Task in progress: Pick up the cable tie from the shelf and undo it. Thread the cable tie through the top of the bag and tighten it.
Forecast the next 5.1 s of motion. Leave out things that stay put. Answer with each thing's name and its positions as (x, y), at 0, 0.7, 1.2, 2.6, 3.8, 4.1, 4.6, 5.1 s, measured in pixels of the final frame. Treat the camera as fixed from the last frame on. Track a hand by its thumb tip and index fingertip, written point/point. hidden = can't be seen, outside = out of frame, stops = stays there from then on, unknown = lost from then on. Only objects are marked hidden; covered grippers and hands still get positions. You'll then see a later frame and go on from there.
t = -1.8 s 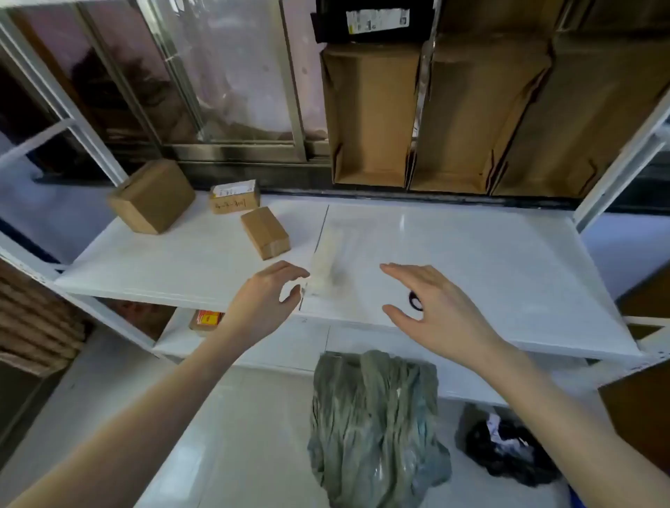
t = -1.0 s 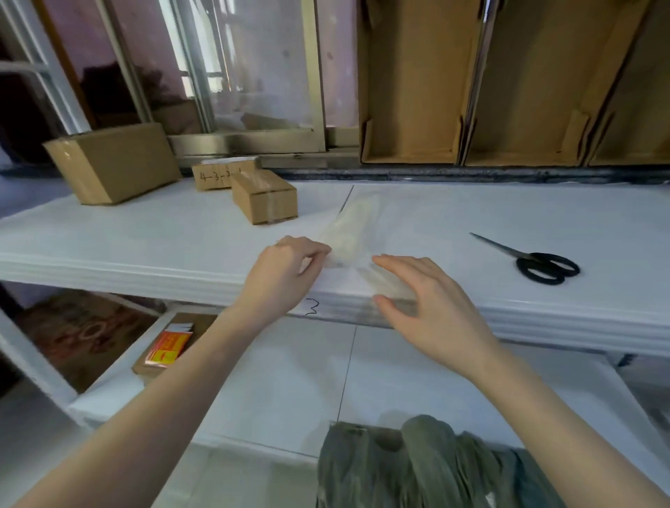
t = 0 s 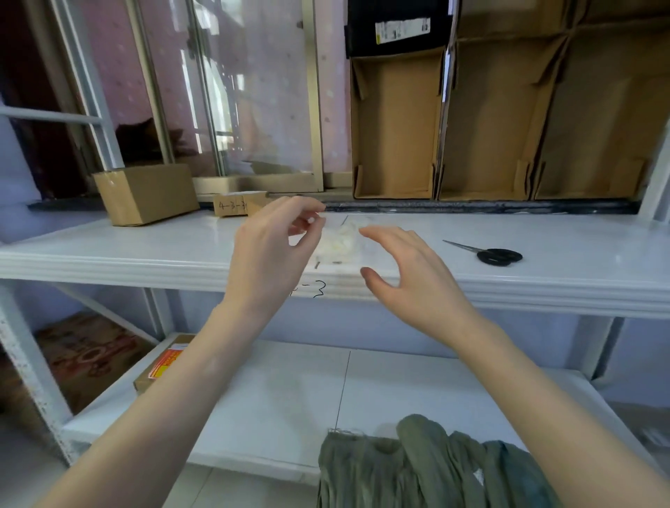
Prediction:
white cable tie: hidden (443, 358) outside outside hidden hidden hidden hidden
green woven sack: (429, 471) (429, 471) (429, 471) outside outside outside outside outside
left hand: (315, 216)/(320, 209) (461, 304)/(455, 297) outside (435, 504)/(428, 455) (481, 460)/(500, 465) (425, 458)/(410, 450) (458, 496)/outside (465, 472)/(489, 494)
right hand: (363, 264)/(358, 227) (427, 379)/(413, 351) outside outside outside outside (470, 500)/(477, 469) outside/(489, 479)

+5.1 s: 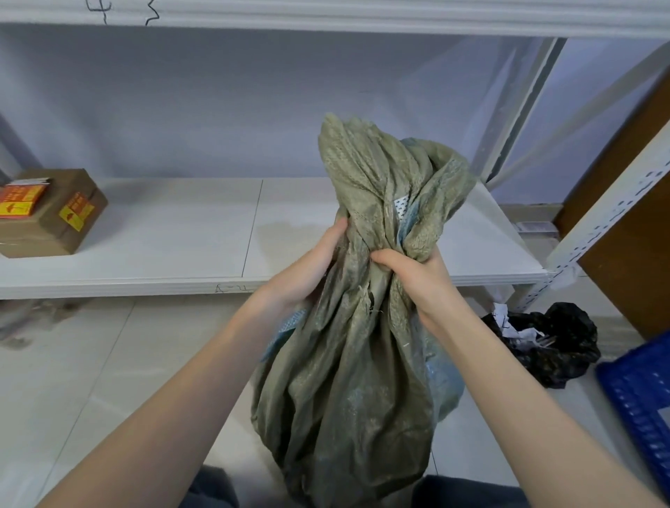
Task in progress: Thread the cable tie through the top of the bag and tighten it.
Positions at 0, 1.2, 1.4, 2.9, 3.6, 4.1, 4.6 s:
white cable tie: hidden (405, 241) (418, 244) (398, 242) (414, 228) stops
left hand: (354, 216)/(378, 237) (380, 230)/(387, 214) (377, 237)/(397, 240) (386, 209)/(394, 208) (409, 220)/(394, 212) (337, 240)/(335, 227) (353, 229)/(351, 222)
right hand: (372, 253)/(380, 230) (413, 238)/(396, 243) (425, 233)/(403, 245) (370, 242)/(376, 247) (378, 241)/(400, 239) (384, 240)/(397, 233) (370, 232)/(398, 231)

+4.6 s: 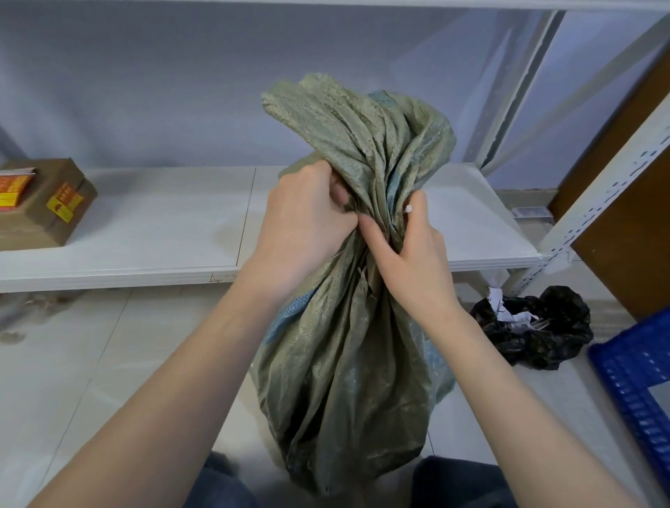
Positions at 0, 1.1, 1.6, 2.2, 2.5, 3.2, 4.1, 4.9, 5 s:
white cable tie: (408, 209) (390, 186) (392, 214) (396, 208) (397, 209) (385, 211) (375, 223) (363, 219) (361, 218)
left hand: (346, 211)/(343, 203) (385, 198)/(393, 183) (388, 213)/(388, 217) (384, 207)/(385, 213) (387, 208)/(390, 214) (391, 210)/(395, 189) (375, 222)/(378, 217) (359, 216)/(366, 212) (362, 217)/(368, 209)
right hand: (363, 212)/(391, 212) (398, 212)/(386, 225) (404, 209)/(392, 213) (401, 208)/(390, 212) (400, 210)/(389, 211) (381, 211)/(388, 217) (379, 214)/(380, 223) (363, 216)/(365, 217) (365, 215)/(366, 218)

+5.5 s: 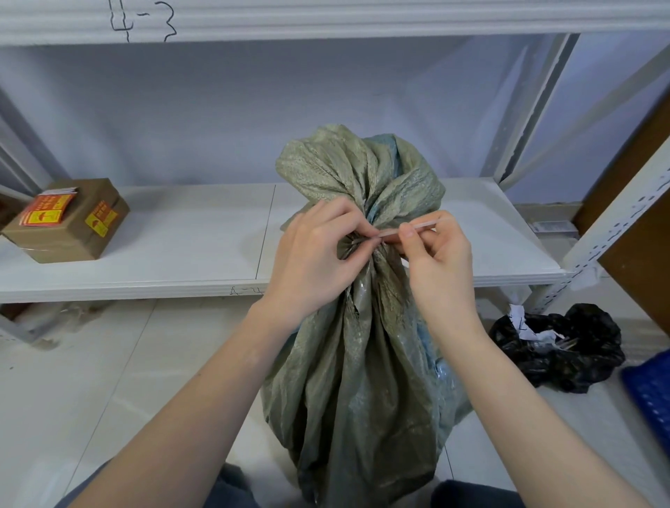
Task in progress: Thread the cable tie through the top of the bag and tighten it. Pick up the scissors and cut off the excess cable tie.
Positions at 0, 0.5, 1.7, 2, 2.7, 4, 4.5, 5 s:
green woven sack: (363, 340) (367, 334) (366, 327) (364, 334) (372, 365) stops
black-handled scissors: hidden hidden hidden hidden outside outside (428, 166) (400, 221)
left hand: (376, 234)/(372, 235) (383, 230)/(340, 254) (390, 223)/(359, 241) (378, 226)/(353, 249) (363, 174)/(352, 127) outside (468, 152)/(463, 165) (448, 275)/(405, 210)
right hand: (403, 224)/(406, 229) (425, 214)/(424, 220) (402, 220)/(401, 229) (386, 227)/(385, 226) (434, 161)/(446, 111) outside (432, 200)/(455, 211) (435, 293)/(405, 247)

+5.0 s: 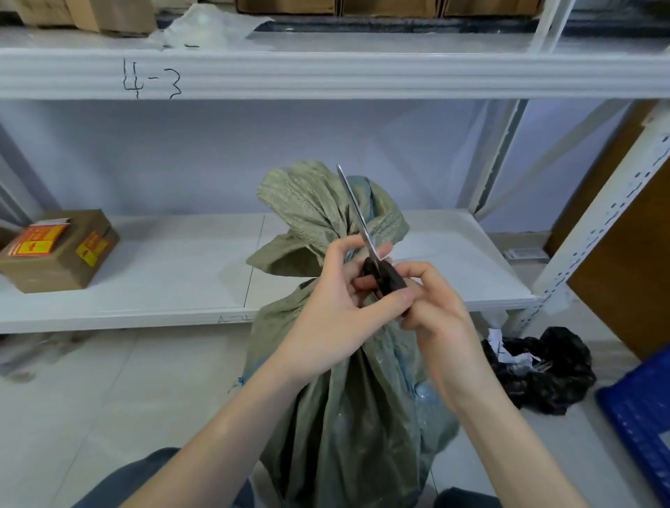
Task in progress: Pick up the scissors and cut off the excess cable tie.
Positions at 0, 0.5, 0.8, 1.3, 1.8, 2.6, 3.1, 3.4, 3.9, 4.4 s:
white cable tie: hidden hidden (362, 274) (334, 248) (325, 253) (337, 255) (336, 258) (330, 262) (339, 267) (325, 272)
black-handled scissors: (374, 257) (388, 271) (389, 261) (375, 267) (380, 286) (374, 282) (370, 284) (365, 286) (367, 285) (367, 281)
white cable tie tail piece: hidden hidden hidden hidden hidden hidden hidden hidden (373, 237) (349, 227)
left hand: (415, 304)/(379, 247) (385, 297)/(390, 267) (364, 275)/(377, 254) (337, 246)/(336, 251) (335, 234)/(332, 242) (367, 237)/(348, 241) (367, 236)/(348, 244) (364, 241)/(344, 245) (373, 247)/(358, 245) (363, 238)/(348, 233)
right hand: (405, 320)/(380, 279) (369, 306)/(366, 301) (370, 280)/(372, 291) (352, 288)/(382, 293) (391, 310)/(407, 310) (379, 299)/(401, 305) (373, 299)/(398, 304) (372, 299)/(398, 303) (364, 300)/(390, 301) (373, 292)/(402, 301)

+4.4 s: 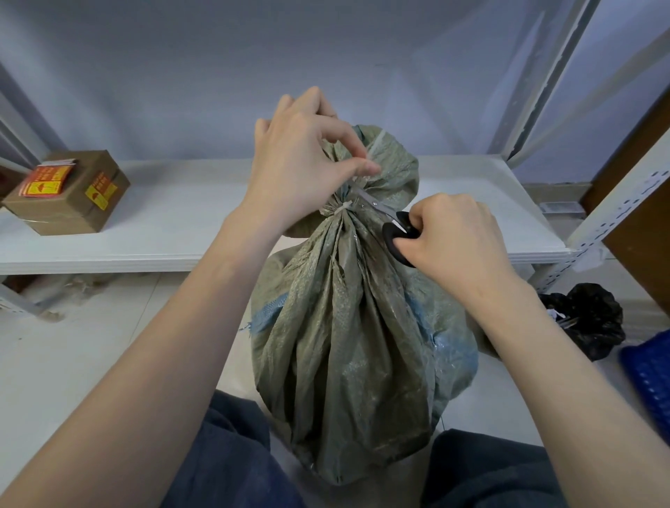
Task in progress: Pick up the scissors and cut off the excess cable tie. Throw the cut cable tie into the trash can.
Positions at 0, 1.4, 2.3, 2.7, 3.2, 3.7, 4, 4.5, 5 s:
black-handled scissors: (392, 217) outside outside stops
white cable tie tail piece: (374, 149) outside outside outside (628, 233) (589, 291) (576, 295) (591, 313) hidden
left hand: (390, 163)/(372, 156) outside outside (476, 85)/(486, 76) (546, 246)/(558, 248) (552, 293)/(557, 284) (546, 291)/(551, 278) (558, 263)/(570, 254) (452, 211)/(471, 190)
right hand: (397, 229)/(431, 238) outside outside (517, 15)/(525, 23) (630, 221)/(629, 224) (602, 291)/(592, 291) (587, 293)/(582, 290) (602, 267)/(605, 247) (472, 219)/(466, 192)

